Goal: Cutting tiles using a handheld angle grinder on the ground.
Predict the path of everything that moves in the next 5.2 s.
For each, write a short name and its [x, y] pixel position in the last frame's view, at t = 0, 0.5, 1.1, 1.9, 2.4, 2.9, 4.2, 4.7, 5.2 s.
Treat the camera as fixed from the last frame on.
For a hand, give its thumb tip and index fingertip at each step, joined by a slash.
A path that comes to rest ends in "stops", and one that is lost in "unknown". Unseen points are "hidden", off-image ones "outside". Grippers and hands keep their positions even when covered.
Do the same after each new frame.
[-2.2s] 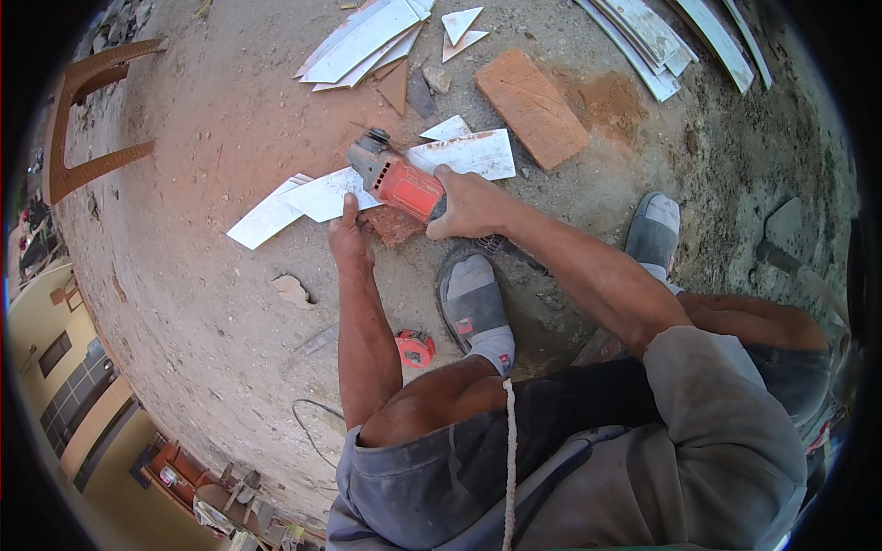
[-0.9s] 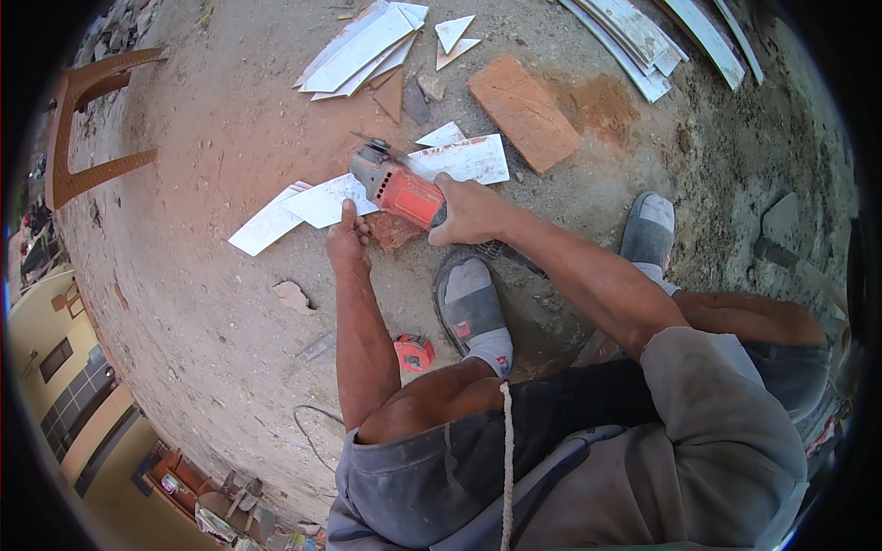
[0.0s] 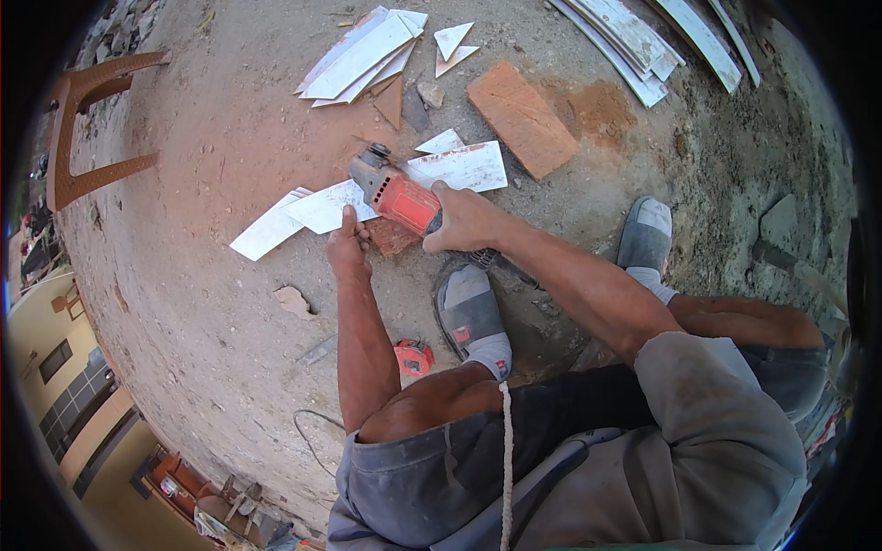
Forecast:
red and grey angle grinder: [402, 201] [404, 203] [407, 205] [410, 207] [411, 207] [416, 209] [420, 212] stops
right hand: [432, 245]/[442, 201] [433, 245]/[442, 202] [437, 246]/[446, 202] [441, 247]/[449, 203] [442, 248]/[450, 205] [445, 250]/[453, 206] [447, 257]/[457, 211] stops

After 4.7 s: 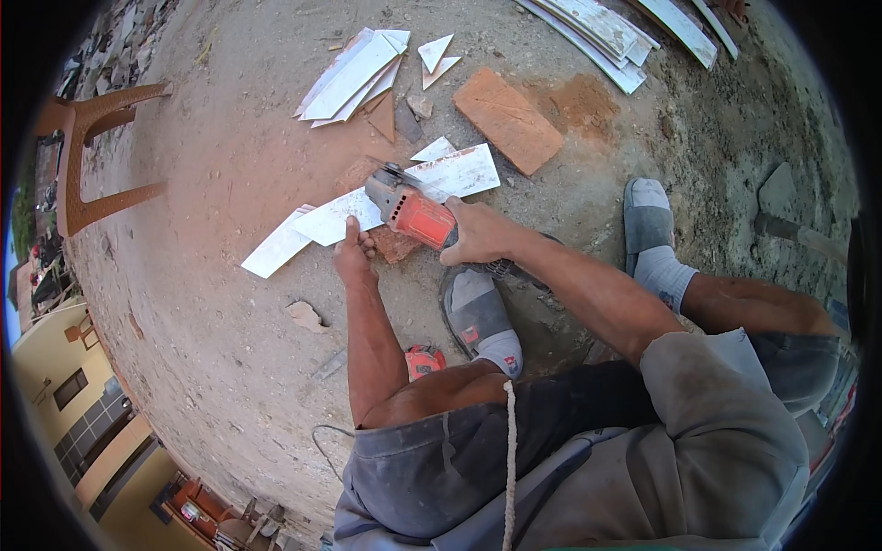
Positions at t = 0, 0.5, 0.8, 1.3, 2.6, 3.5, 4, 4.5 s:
red and grey angle grinder: [420, 218] [423, 218] [422, 216] [430, 220] [437, 223] [439, 225] [437, 224] [446, 229]
right hand: [447, 256]/[455, 213] [451, 258]/[458, 214] [449, 256]/[457, 211] [457, 258]/[462, 215] [465, 263]/[470, 220] [468, 265]/[474, 222] [467, 261]/[473, 220] [477, 268]/[480, 226]

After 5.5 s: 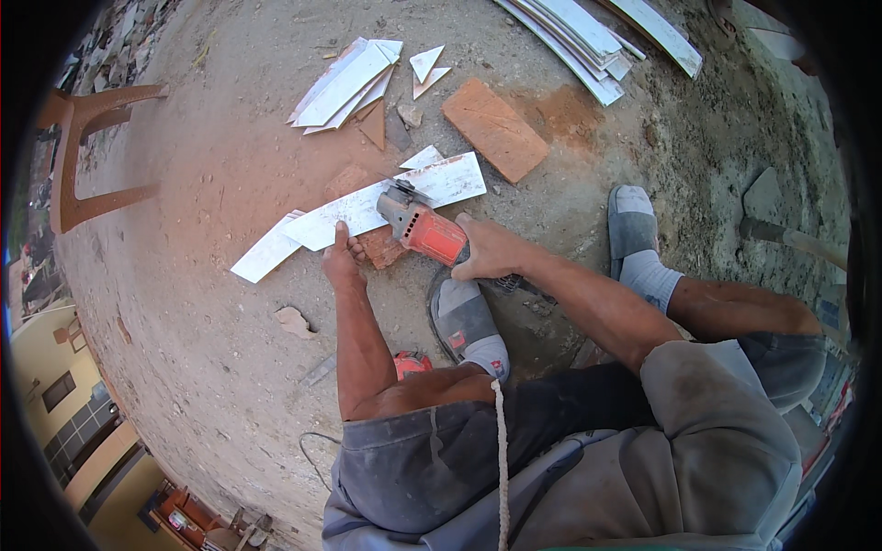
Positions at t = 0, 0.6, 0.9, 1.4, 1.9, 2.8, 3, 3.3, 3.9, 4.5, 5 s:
red and grey angle grinder: [431, 234] [439, 238] [444, 241] [451, 245] [455, 247] [466, 254] [469, 254] [473, 256] [480, 258] [471, 252] [460, 245]
right hand: [460, 270]/[464, 230] [468, 278]/[472, 238] [472, 282]/[475, 240] [478, 286]/[481, 243] [482, 290]/[484, 246] [494, 292]/[493, 252] unknown

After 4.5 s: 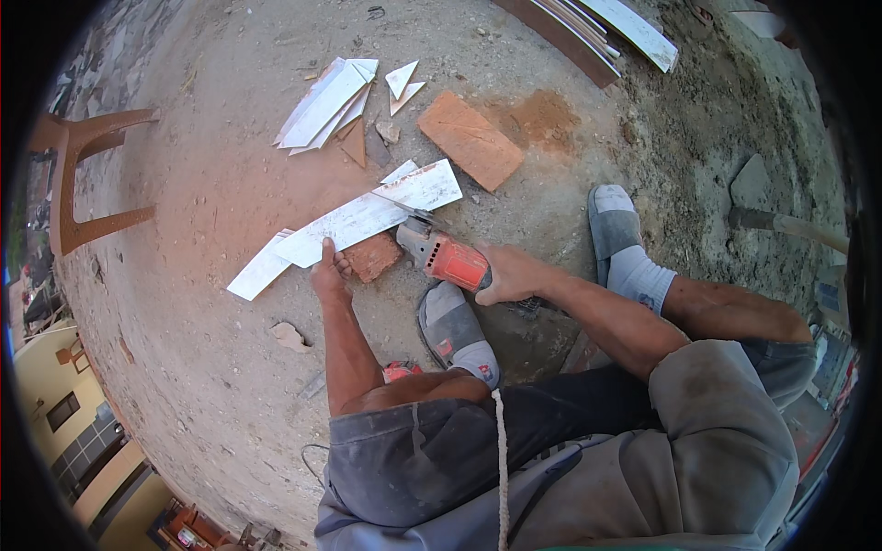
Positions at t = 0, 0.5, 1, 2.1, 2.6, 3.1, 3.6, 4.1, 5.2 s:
red and grey angle grinder: [453, 262] [443, 256] hidden [420, 246] [420, 247] [414, 244] [423, 249] [441, 246] [413, 229]
white tile strip with angled end: [332, 230] [332, 230] [333, 231] [330, 231] [331, 230] [330, 231] [330, 230] [336, 227] [277, 264]
left hand: [325, 238]/[333, 247] [325, 238]/[335, 249] [326, 237]/[334, 248] [325, 239]/[333, 249] [325, 239]/[333, 250] [326, 238]/[334, 251] [325, 240]/[333, 251] [328, 237]/[338, 246] [263, 272]/[279, 279]

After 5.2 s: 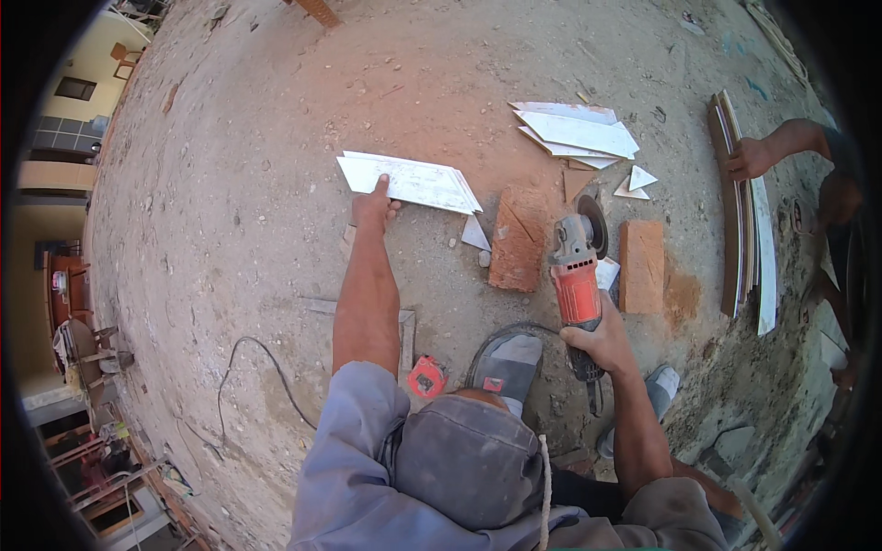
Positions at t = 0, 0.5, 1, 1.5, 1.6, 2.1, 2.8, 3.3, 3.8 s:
red and grey angle grinder: [577, 289] [559, 282] [530, 258] [546, 191] [546, 186] [558, 166] [602, 145] [547, 106] [519, 213]
short white tile offcut: [606, 273] [606, 273] [606, 273] [609, 269] [612, 266] [614, 234] [673, 174] stops
left hand: [386, 175]/[388, 194] [389, 195]/[394, 210] [503, 290]/[488, 274] [578, 235]/[563, 213] [577, 236]/[561, 216] [589, 229]/[573, 215] [523, 270]/[516, 264] [471, 340]/[435, 335] [533, 322]/[485, 262]
right hand: [565, 335]/[580, 299] [551, 333]/[569, 293] [541, 330]/[557, 278] [556, 269]/[568, 222] [557, 264]/[568, 221] [569, 244]/[578, 204] [581, 208]/[586, 160] [566, 200]/[572, 140] [548, 306]/[553, 222]

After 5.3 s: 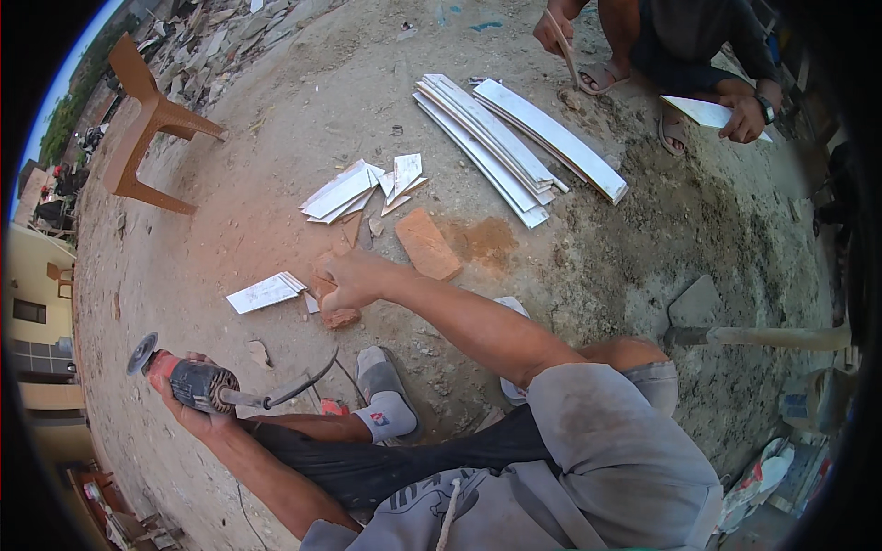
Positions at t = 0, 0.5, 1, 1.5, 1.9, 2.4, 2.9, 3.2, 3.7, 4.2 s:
red and grey angle grinder: [186, 379] [132, 405] [142, 382] [188, 409] [190, 430] [198, 420] [196, 442] [196, 452] [217, 546] outside
bundle of long white tile strips: [492, 134] [492, 134] [492, 134] [492, 134] [486, 126] [493, 122] [481, 133] [484, 131] [487, 144] [496, 183]
left hand: [160, 378]/[181, 354] [112, 403]/[125, 382] [116, 383]/[117, 377] [167, 405]/[168, 404] [174, 402]/[177, 398] [179, 418]/[192, 413] [179, 437]/[191, 430] [176, 447]/[186, 442] [194, 543]/[196, 548] outside
right hand: [333, 308]/[337, 288] [440, 245]/[446, 231] [544, 282]/[551, 263] [510, 177]/[527, 154] [495, 154]/[520, 130] [507, 148]/[520, 117] [493, 155]/[508, 121] [495, 152]/[510, 122] [494, 170]/[516, 135] [505, 214]/[528, 181]

